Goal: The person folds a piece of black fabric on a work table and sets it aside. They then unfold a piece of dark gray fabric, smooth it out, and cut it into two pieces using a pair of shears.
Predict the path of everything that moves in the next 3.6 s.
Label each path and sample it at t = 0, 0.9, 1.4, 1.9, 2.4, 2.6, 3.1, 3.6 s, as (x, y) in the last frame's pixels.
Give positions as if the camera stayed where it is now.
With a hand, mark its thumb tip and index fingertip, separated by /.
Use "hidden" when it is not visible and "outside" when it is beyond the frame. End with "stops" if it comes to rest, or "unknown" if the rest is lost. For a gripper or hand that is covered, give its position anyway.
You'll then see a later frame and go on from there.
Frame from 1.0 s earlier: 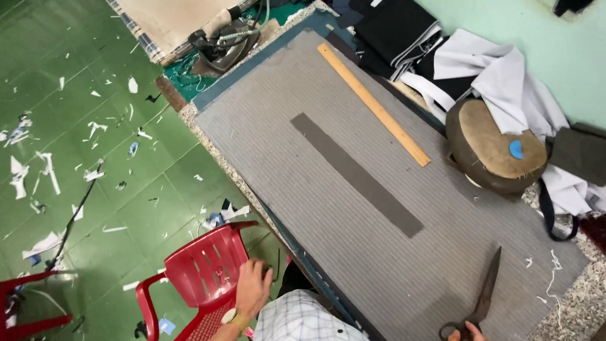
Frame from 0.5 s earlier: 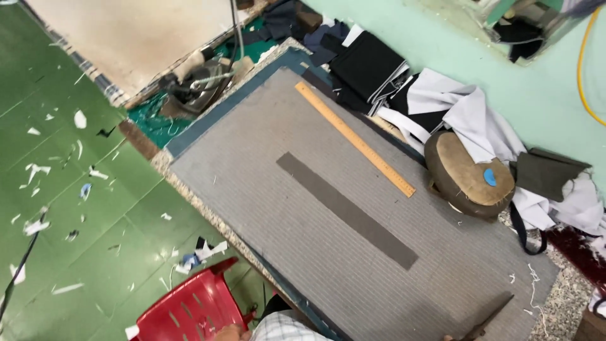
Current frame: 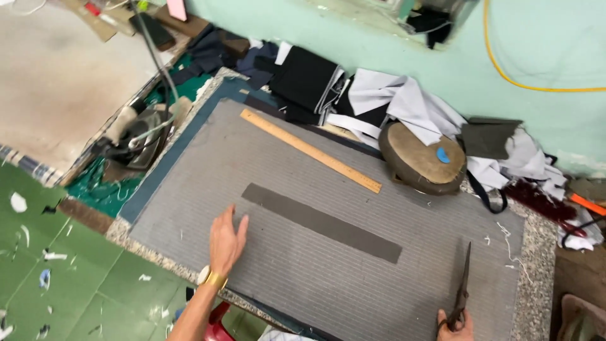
large metal shears: (462, 294) (437, 275) (364, 328) (400, 266) (373, 278) (357, 277) outside outside
dark gray fabric strip: (322, 223) (367, 266) (364, 303) (380, 278) (375, 289) (370, 294) outside outside
red plastic chair: (218, 327) (218, 327) (218, 327) outside outside outside outside outside
left hand: (247, 219)/(234, 207) (364, 335)/(367, 340) outside outside outside outside outside outside
right hand: (441, 309)/(469, 313) (415, 305)/(417, 298) outside (407, 305)/(409, 297) (383, 316)/(385, 303) (364, 314)/(365, 303) outside outside

